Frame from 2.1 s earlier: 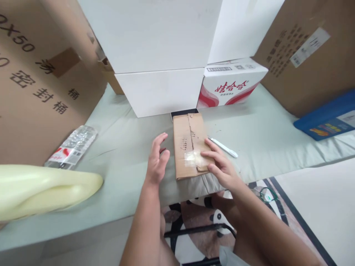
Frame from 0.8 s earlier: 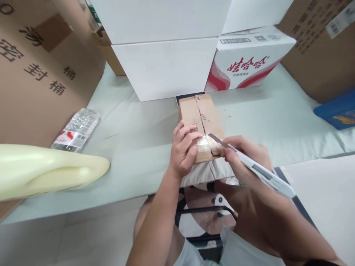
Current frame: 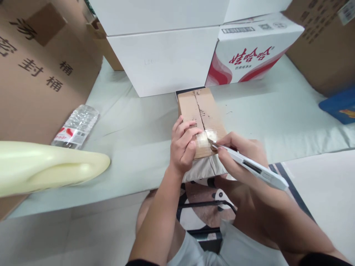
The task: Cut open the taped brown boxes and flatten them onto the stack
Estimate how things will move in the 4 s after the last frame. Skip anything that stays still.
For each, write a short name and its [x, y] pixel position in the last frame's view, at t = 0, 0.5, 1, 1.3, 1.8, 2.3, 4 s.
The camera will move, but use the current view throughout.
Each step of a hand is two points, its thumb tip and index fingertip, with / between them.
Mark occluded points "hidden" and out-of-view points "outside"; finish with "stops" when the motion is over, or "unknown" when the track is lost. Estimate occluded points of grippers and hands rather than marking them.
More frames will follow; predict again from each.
small taped brown cardboard box: [201, 122] [204, 122] [215, 124] [204, 119] [195, 115] [208, 115] [187, 118]
white utility knife: [251, 165] [266, 173] [280, 180] [287, 146] [238, 132] stops
left hand: [193, 141]/[202, 134] [192, 139]/[203, 134] [215, 158]/[204, 126] [181, 134]/[175, 115] [167, 129]/[148, 120] [171, 126]/[173, 131] [138, 120]/[148, 123]
right hand: [222, 150]/[220, 152] [231, 154]/[228, 158] [234, 158]/[232, 163] [257, 136]/[259, 131] [217, 140]/[212, 138] [216, 141]/[219, 136] [241, 136]/[227, 135]

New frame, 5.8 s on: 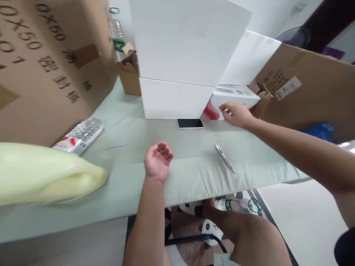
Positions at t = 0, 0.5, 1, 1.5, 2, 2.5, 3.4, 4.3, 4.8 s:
white utility knife: [225, 158] [225, 158] [225, 158] [225, 158] [225, 158] [225, 158] hidden [227, 157] [269, 171]
small taped brown cardboard box: [130, 76] [130, 81] [130, 86] [170, 152] [192, 161] [197, 168] [201, 151] [206, 161] [209, 167]
left hand: [157, 145]/[162, 145] [136, 150]/[142, 150] [133, 151]/[141, 153] [137, 158]/[131, 143] [163, 154]/[155, 144] [184, 152]/[189, 148] [189, 153]/[190, 158] [199, 159]/[201, 151] [203, 172]/[204, 158]

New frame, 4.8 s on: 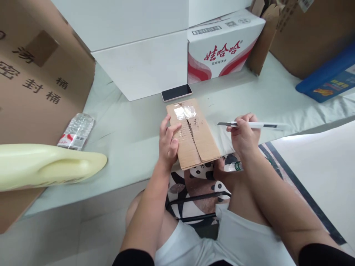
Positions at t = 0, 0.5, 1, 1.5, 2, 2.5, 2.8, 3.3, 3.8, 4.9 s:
white utility knife: [252, 125] [216, 124] [211, 127] [210, 129] [215, 131] [213, 129] [214, 130] [214, 131] [213, 129] [217, 131]
left hand: [175, 140]/[181, 126] [185, 147]/[187, 133] [181, 147]/[187, 131] stops
right hand: [234, 118]/[242, 122] [193, 117]/[188, 113] [192, 121]/[187, 117] [191, 124]/[187, 120] [195, 126]/[190, 123] [192, 123]/[188, 118] [193, 125]/[189, 120] [194, 126]/[189, 122] [194, 125]/[188, 122] [195, 126]/[190, 126]

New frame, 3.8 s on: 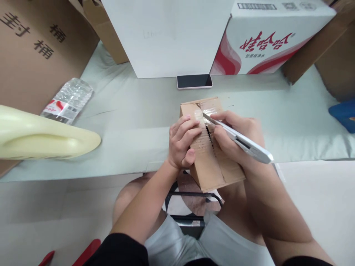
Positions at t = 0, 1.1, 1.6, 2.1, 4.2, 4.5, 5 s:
white utility knife: [240, 139] [244, 143] [279, 151] [242, 113] hidden hidden [238, 123]
small taped brown cardboard box: [211, 146] [212, 146] [215, 145] [189, 115] [190, 133] [188, 131] [174, 112]
left hand: [193, 151]/[204, 133] [193, 151]/[204, 132] [194, 151]/[203, 131] [169, 123]/[167, 108] [155, 120]/[148, 115] [156, 121]/[150, 118] [131, 109]/[141, 101]
right hand: [216, 128]/[208, 122] [218, 130]/[208, 127] [241, 128]/[229, 121] [241, 119]/[245, 106] [237, 119]/[229, 118] [238, 116]/[230, 118] [225, 123]/[219, 123]

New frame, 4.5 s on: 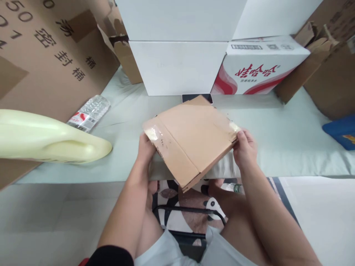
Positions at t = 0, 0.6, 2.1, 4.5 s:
small taped brown cardboard box: [191, 142] [180, 126] [304, 69] hidden
left hand: [163, 133]/[159, 129] [143, 122]/[152, 115] [152, 116]/[158, 118] [100, 132]/[115, 132]
right hand: [236, 130]/[230, 132] [225, 136]/[219, 136] [296, 88]/[306, 86] unknown

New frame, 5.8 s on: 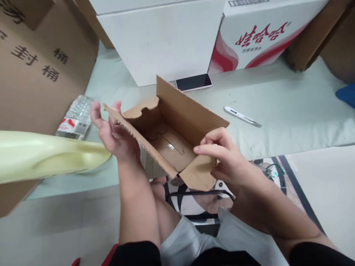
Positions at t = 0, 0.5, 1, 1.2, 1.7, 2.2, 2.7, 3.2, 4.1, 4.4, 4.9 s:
white utility knife: [242, 116] [242, 116] [242, 116] [242, 116] [242, 116] [242, 116] [242, 116] [232, 113] [238, 141] [237, 141] [229, 145]
small taped brown cardboard box: [169, 133] [179, 127] [178, 140] [179, 142] [161, 136] [227, 121] [194, 145] [191, 144] [213, 159] [210, 160] [208, 161]
left hand: [103, 119]/[101, 106] [123, 119]/[133, 121] [147, 122]/[122, 110] [154, 124]/[143, 111] [114, 129]/[117, 111] unknown
right hand: [204, 155]/[190, 151] [206, 144]/[207, 131] [205, 154]/[198, 138] [209, 163]/[197, 151] [207, 132]/[189, 135] [229, 144]/[208, 134] [210, 153]/[201, 154] [235, 117]/[233, 116] [211, 131]/[210, 129] [211, 131]/[208, 130] [208, 136]/[206, 133]

